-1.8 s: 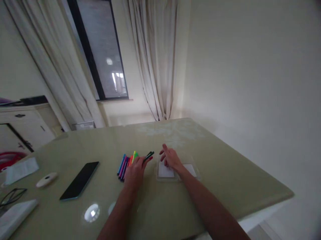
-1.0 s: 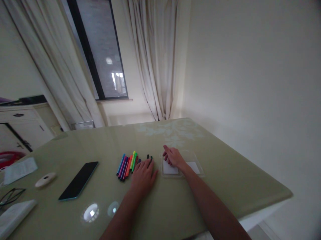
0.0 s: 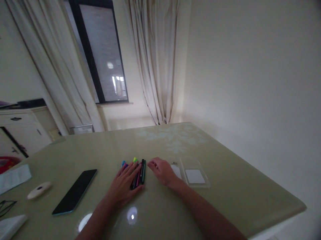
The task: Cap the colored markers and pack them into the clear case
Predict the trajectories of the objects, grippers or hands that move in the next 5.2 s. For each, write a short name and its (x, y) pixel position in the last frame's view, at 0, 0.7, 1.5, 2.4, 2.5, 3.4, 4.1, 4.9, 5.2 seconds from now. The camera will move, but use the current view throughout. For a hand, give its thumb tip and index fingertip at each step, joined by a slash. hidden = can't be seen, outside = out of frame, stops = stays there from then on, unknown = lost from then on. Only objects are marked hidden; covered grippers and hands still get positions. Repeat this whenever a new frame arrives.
clear plastic case: (184, 173) (184, 173) (175, 179) (179, 180) (179, 180) (179, 180) (179, 180) (192, 172) (194, 170)
magenta marker: (138, 176) (139, 174) hidden (140, 170) stops
orange marker: (130, 166) (129, 163) hidden (127, 173) (129, 165) (128, 173) (128, 173) (131, 164) (133, 164)
light blue marker: (123, 163) (120, 166) (118, 172) (120, 167) (120, 167) (121, 165) (121, 165) (117, 171) (121, 166)
left hand: (141, 187)/(141, 165) (143, 183)/(142, 164) (146, 167)/(146, 167) (123, 164)/(122, 164) (129, 166)/(128, 168) (121, 165)/(119, 168) (122, 165)/(120, 166) (146, 170)/(136, 161) (145, 172)/(138, 160)
right hand: (148, 162)/(149, 165) (137, 150)/(135, 150) (164, 163)/(162, 158) (168, 165)/(164, 161) (168, 165)/(164, 161) (167, 165)/(164, 161) (168, 165)/(164, 160) (185, 158)/(176, 153) (169, 160)/(170, 157)

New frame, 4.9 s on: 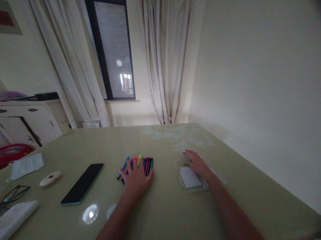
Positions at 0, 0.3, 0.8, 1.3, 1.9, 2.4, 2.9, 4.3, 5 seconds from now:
clear plastic case: (200, 175) (203, 175) (209, 170) stops
dark green marker: (150, 167) (150, 169) (148, 169) (148, 169) (156, 174) (157, 173) (147, 170) (158, 192) (158, 192)
black marker: (148, 167) (148, 167) (146, 168) hidden hidden hidden hidden (158, 169) (155, 169)
magenta marker: (146, 166) (147, 167) (145, 167) (143, 169) (139, 172) stops
orange marker: (136, 162) (138, 162) (138, 162) (128, 170) (131, 168) stops
light blue marker: (123, 167) (127, 163) (127, 162) stops
left hand: (151, 169)/(142, 159) (151, 171)/(143, 158) (149, 170)/(142, 158) (150, 172)/(149, 170) (156, 175)/(158, 176) (157, 172)/(159, 173) (156, 169)/(152, 167) (158, 171)/(163, 170) (160, 171)/(159, 168)
right hand: (192, 161)/(182, 154) (175, 161)/(176, 158) (183, 166)/(176, 162) (169, 164)/(166, 163) (163, 174)/(159, 174) (164, 172)/(161, 172) (183, 150)/(180, 151) (162, 171)/(159, 168) (164, 168)/(160, 165)

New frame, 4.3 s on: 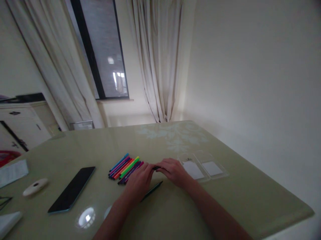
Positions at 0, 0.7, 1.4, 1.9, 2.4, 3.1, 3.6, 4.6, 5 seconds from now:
black marker: (151, 169) (149, 169) (149, 188) stops
magenta marker: (134, 173) (134, 173) (134, 173) (136, 171) (150, 171) (144, 177) (147, 184) stops
dark purple marker: (131, 173) (131, 173) (131, 173) (131, 173) (131, 173) (135, 172) (138, 172) (143, 170) (142, 182)
black marker cap: hidden (157, 166) (167, 163) (166, 162) hidden hidden hidden hidden hidden
dark purple marker cap: hidden hidden hidden hidden hidden hidden hidden (157, 163) (167, 164)
left hand: (152, 170)/(157, 169) (154, 170)/(153, 167) (155, 187)/(153, 180) (137, 169)/(137, 170) (154, 170)/(154, 170) (150, 175)/(149, 177) (138, 171)/(137, 172) (151, 170)/(151, 165) (145, 172)/(146, 173)
right hand: (156, 170)/(153, 167) (157, 167)/(153, 164) (171, 163)/(169, 163) (169, 161)/(168, 161) (156, 169)/(153, 169) (168, 162)/(166, 162) (169, 164)/(166, 164) (159, 165)/(155, 162) (170, 165)/(167, 165)

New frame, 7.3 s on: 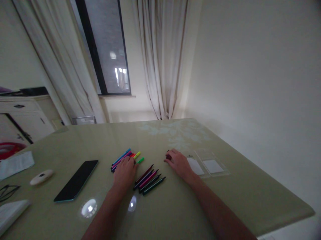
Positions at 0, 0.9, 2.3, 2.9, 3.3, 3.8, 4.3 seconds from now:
bright green marker: (137, 163) (143, 173) stops
yellow marker: (135, 157) (135, 157) (135, 163) (135, 165) (135, 164) (141, 171) (139, 174)
yellow marker cap: hidden hidden (176, 147) (163, 149) stops
left hand: (136, 164)/(135, 165) (145, 165)/(145, 168) (136, 160)/(136, 159) (137, 163)/(137, 163) (137, 163)/(136, 165) (144, 166)/(143, 168) (130, 162)/(128, 163)
right hand: (166, 159)/(166, 157) (169, 160)/(168, 158) (175, 146)/(172, 145) (163, 149)/(163, 148) (173, 150)/(170, 147) (172, 152)/(166, 149) (161, 146)/(159, 146)

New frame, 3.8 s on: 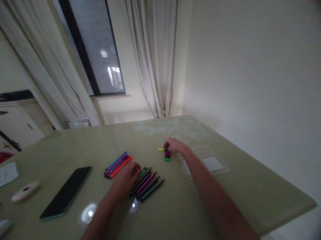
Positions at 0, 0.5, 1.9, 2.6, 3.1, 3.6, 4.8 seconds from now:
orange marker: (121, 167) (126, 163) (133, 175) stops
red marker: (119, 167) hidden (123, 161) (133, 159) (136, 162) (130, 166) hidden
dark blue marker: (116, 166) (116, 166) (116, 166) (116, 166) (116, 166) (116, 166) (131, 161)
red marker cap: hidden hidden hidden hidden (141, 156) (159, 147) hidden
left hand: (142, 169)/(140, 171) (126, 166)/(125, 167) (122, 165)/(122, 165) (133, 159)/(134, 158) (144, 160)/(138, 168) (132, 163)/(132, 167) (136, 160)/(136, 160)
right hand: (170, 151)/(164, 149) (159, 147)/(156, 146) (160, 151)/(160, 150) (145, 149)/(145, 146) (141, 158)/(138, 160) (159, 148)/(157, 149) (138, 156)/(137, 158)

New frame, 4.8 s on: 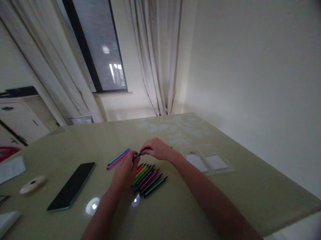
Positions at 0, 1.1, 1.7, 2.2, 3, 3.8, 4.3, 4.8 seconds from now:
dark blue marker: (134, 157) (132, 173) stops
pink-purple marker: (117, 161) (122, 157) (130, 155) (134, 157) (128, 171) stops
light blue marker: (118, 157) (118, 157) (118, 157) (118, 157) (120, 158) (134, 160) (129, 165) (125, 169)
dark blue marker cap: (142, 153) hidden hidden hidden hidden hidden (163, 151) hidden
pink-purple marker cap: hidden hidden hidden (146, 146) hidden hidden (163, 153) hidden
light blue marker cap: hidden hidden hidden hidden hidden (141, 154) (158, 139) hidden
left hand: (139, 157)/(139, 157) (121, 160)/(118, 159) (129, 156)/(129, 155) (137, 156)/(136, 159) (120, 159)/(118, 158) (142, 157)/(136, 163) unknown
right hand: (141, 153)/(140, 155) (163, 149)/(163, 149) (147, 149)/(146, 144) (144, 148)/(143, 151) (162, 153)/(162, 151) (142, 155)/(141, 155) (155, 142)/(157, 143) (157, 155)/(159, 152)

